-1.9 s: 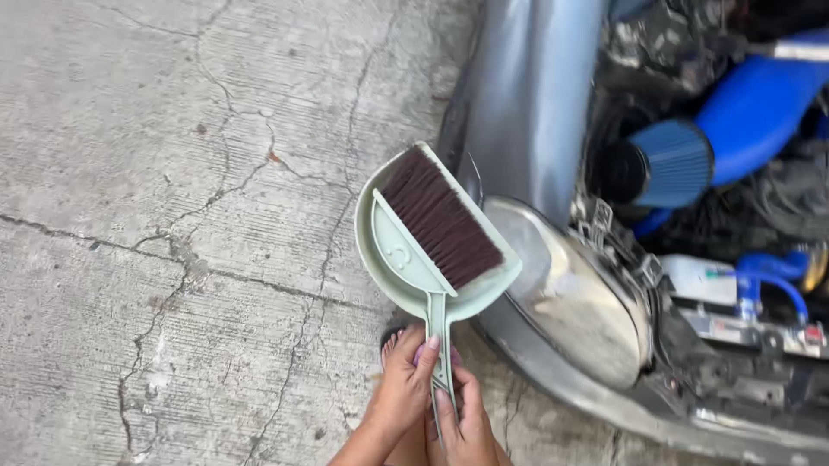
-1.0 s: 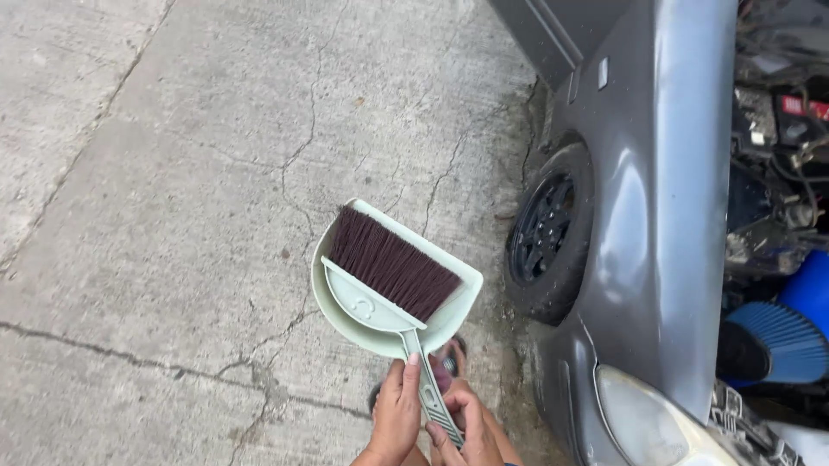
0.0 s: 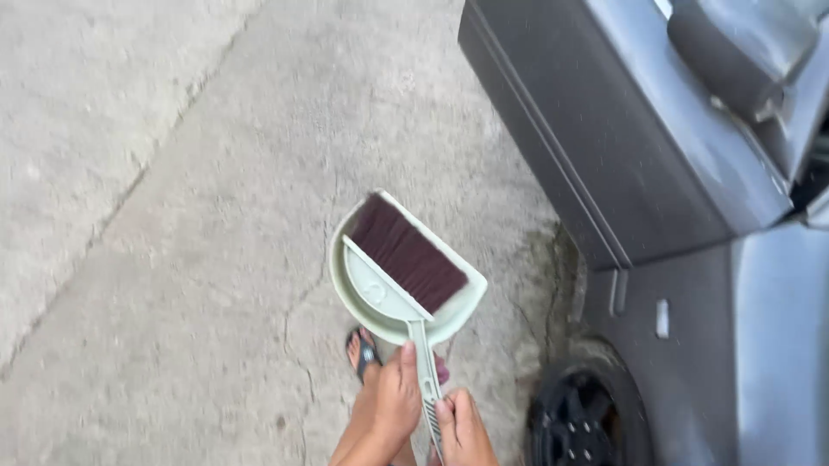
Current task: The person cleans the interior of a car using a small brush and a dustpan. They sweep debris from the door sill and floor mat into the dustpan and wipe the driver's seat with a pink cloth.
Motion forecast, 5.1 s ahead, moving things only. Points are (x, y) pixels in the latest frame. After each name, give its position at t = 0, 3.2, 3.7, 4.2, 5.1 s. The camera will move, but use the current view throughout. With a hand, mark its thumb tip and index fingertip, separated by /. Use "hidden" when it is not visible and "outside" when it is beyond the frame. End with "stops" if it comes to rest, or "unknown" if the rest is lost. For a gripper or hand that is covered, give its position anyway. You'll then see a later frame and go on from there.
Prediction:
pale green dustpan: (399, 282) outside (536, 13) (572, 79) (618, 148)
small green hand brush: (399, 282) outside (538, 6) (581, 73) (627, 147)
left hand: (405, 344)/(424, 375) outside outside (553, 52)/(549, 44) (603, 125)/(598, 120)
right hand: (442, 405)/(447, 415) (468, 82)/(481, 82) unknown

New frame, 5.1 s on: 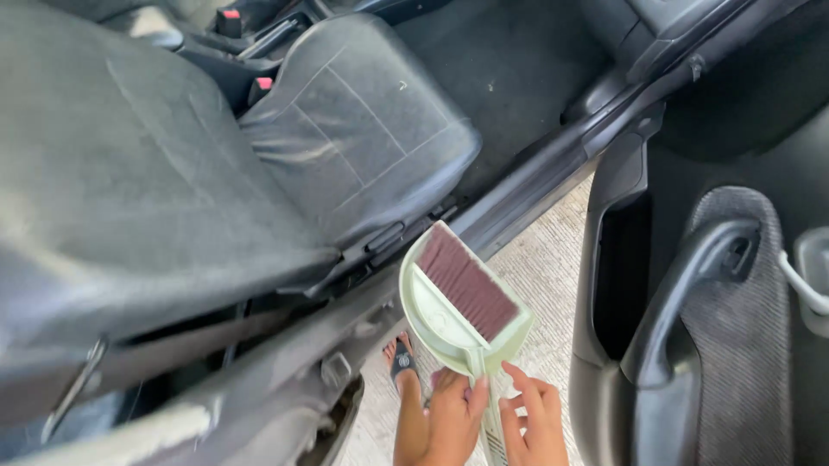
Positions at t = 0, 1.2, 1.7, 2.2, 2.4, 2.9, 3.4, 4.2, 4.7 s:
pale green dustpan: (456, 311) (390, 151) (360, 141) stops
small green hand brush: (459, 306) (546, 247) (524, 255) (521, 271) (526, 251) (520, 239) (554, 250) (563, 219) (566, 207)
pink cloth: hidden (409, 219) (415, 178) (422, 137) (475, 120) (480, 113) (481, 117) (486, 124) (479, 127)
left hand: (481, 378)/(475, 390) (415, 189)/(421, 205) (360, 171)/(356, 191) (429, 147)/(426, 120) (486, 138)/(493, 122) (486, 134)/(497, 122) (483, 136)/(494, 120) (484, 134)/(493, 122) (475, 137)/(486, 123)
right hand: (506, 405)/(504, 367) (532, 292)/(526, 287) (517, 299)/(508, 298) (518, 300)/(508, 308) (518, 290)/(509, 291) (500, 264)/(511, 263) (527, 269)/(541, 272) (541, 251)/(552, 242) (556, 233)/(565, 221)

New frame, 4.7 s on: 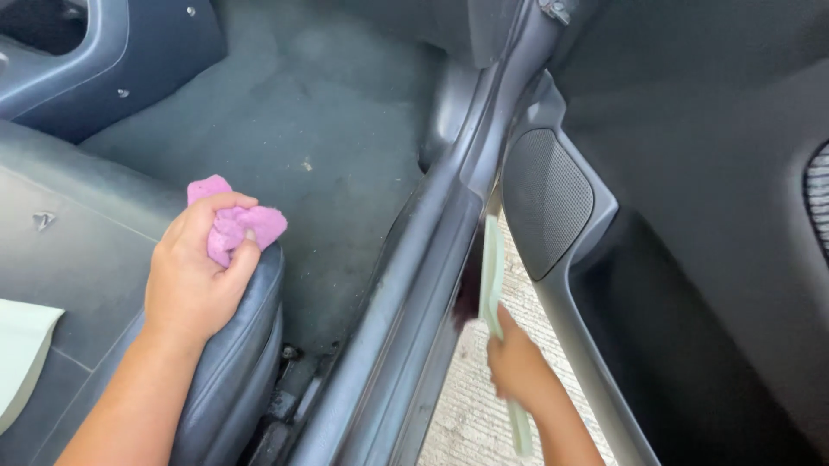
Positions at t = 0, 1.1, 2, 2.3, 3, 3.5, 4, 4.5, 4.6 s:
small green hand brush: (488, 282) (508, 333) (526, 305) (509, 254) (515, 303) (492, 258) (478, 245) (502, 285) (504, 282)
right hand: (499, 338)/(500, 304) (538, 407)/(525, 373) (541, 346)/(524, 345) (503, 292)/(518, 275) (509, 370)/(532, 332) (521, 334)/(518, 290) (509, 326)/(504, 282) (515, 332)/(515, 323) (525, 351)/(527, 310)

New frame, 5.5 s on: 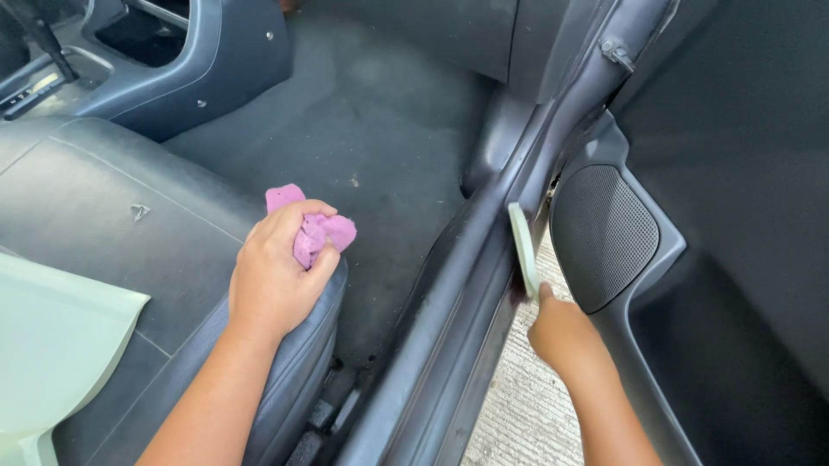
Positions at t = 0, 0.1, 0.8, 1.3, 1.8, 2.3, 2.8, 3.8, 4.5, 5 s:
small green hand brush: (523, 252) (528, 226) (538, 292) (545, 237) (536, 232) (553, 287) (518, 268) (536, 265) (554, 306) (533, 312)
right hand: (543, 327)/(547, 290) (541, 295)/(551, 261) (550, 364)/(552, 336) (552, 300)/(557, 267) (534, 310)/(549, 270) (564, 370)/(572, 325) (523, 352)/(529, 312) (564, 323)/(551, 286) (556, 351)/(554, 323) (545, 359)/(538, 350)

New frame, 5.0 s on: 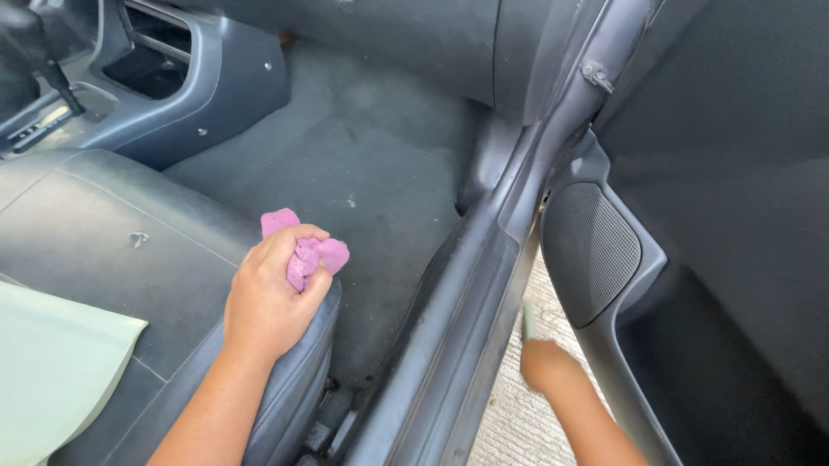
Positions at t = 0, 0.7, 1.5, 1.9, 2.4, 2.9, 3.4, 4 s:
small green hand brush: (528, 324) (526, 244) (533, 228) (540, 212) (552, 362) (541, 306) (532, 254) (530, 299)
right hand: (542, 370)/(536, 362) (537, 310)/(539, 283) (531, 299)/(538, 268) (535, 293)/(543, 263) (582, 432)/(569, 398) unknown

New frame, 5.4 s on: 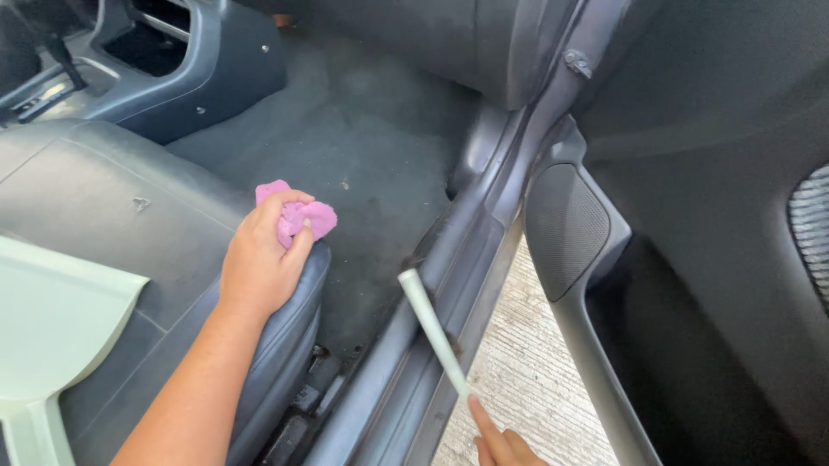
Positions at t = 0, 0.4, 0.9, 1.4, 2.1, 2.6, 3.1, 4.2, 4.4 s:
small green hand brush: (430, 324) (517, 271) (429, 236) (351, 306) (354, 308) (356, 304) (360, 277) (372, 236) (362, 288)
left hand: (300, 231)/(309, 207) (304, 232)/(310, 210) (280, 209)/(293, 199) (279, 207)/(296, 200) (285, 209)/(300, 202) stops
right hand: (485, 439)/(478, 398) (543, 384)/(549, 335) (470, 356)/(461, 313) (402, 336)/(375, 308) (381, 327)/(367, 305) (406, 328)/(389, 306) (399, 315)/(387, 290) (424, 293)/(410, 272) (398, 312)/(386, 298)

